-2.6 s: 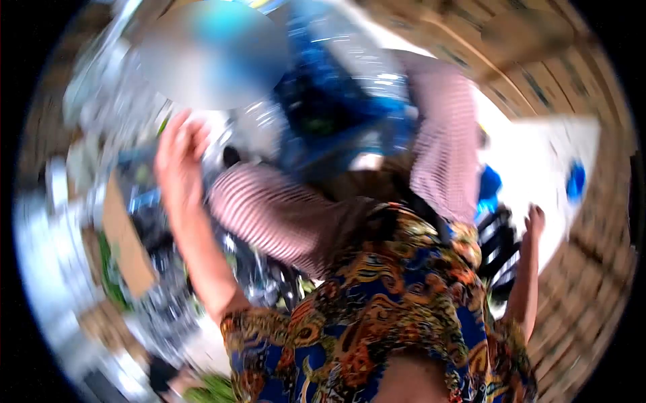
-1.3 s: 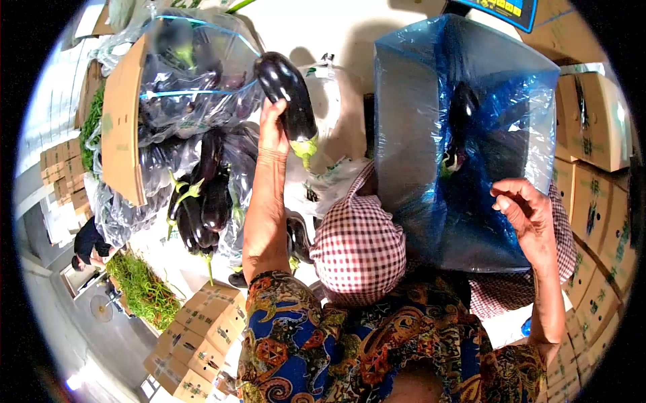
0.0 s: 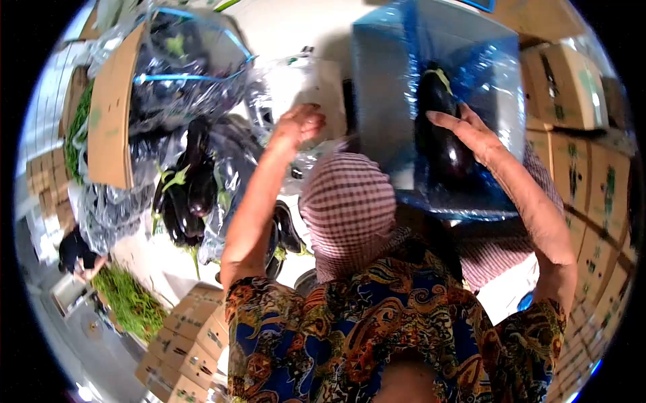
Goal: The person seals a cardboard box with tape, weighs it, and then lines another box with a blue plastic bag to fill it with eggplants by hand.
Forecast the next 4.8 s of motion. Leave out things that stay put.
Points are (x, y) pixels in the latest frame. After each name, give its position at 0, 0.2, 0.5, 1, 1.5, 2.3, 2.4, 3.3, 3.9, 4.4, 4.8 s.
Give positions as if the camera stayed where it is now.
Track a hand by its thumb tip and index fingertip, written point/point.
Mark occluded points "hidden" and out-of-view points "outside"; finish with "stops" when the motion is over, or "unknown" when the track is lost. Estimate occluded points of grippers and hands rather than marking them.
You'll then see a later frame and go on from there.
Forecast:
glossy dark eggplant: (444, 129) (436, 110) (442, 110) (432, 118) stops
glossy dark eggplant: hidden hidden hidden (282, 93) (307, 93) (450, 107) (469, 117) (457, 124) stops
clear plastic bag with paper sheet: (295, 111) (292, 118) (291, 122) (279, 121) (278, 86) (278, 86) (278, 86) (308, 118) (301, 106) (290, 121) (233, 88)
left hand: (310, 108)/(320, 105) (308, 128)/(306, 118) (273, 125)/(246, 113) (248, 117)/(238, 105) (314, 101)/(304, 90) (404, 81)/(454, 57) (413, 82)/(468, 51) (346, 131)/(339, 123) (349, 110)/(338, 106) (292, 129)/(286, 128) (224, 117)/(223, 111)
right hand: (432, 116)/(459, 110) (416, 126)/(431, 109) (422, 133)/(435, 121) (430, 125)/(434, 110) (426, 120)/(419, 106) (458, 77)/(427, 58) (460, 102)/(436, 68) (466, 153)/(457, 123) (459, 141)/(470, 111) (458, 144)/(473, 116) (456, 147)/(469, 121)

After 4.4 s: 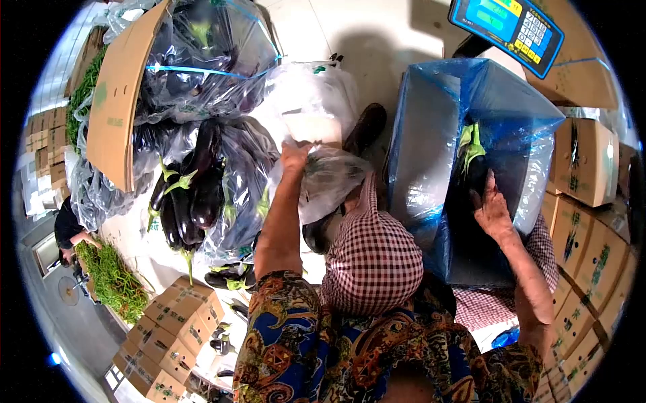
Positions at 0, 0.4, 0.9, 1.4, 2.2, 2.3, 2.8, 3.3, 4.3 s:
clear plastic bag with paper sheet: (311, 136) (276, 111) (311, 158) hidden hidden hidden hidden hidden hidden
scarred purple eggplant: hidden (374, 126) (374, 126) (374, 126) (324, 69) (311, 76) (344, 121) (324, 169) (281, 219)
left hand: (311, 144)/(304, 140) (257, 139)/(255, 130) (289, 177)/(291, 164) outside (298, 70)/(326, 63) (276, 76)/(316, 66) (311, 141)/(309, 100) (302, 177)/(316, 152) (300, 219)/(284, 203)
right hand: (474, 194)/(493, 169) (471, 197)/(488, 173) (470, 193)/(492, 170) (478, 195)/(485, 172) (469, 201)/(488, 169) (468, 201)/(488, 168) (511, 173)/(520, 159) (549, 165)/(545, 163) (525, 155)/(515, 150)

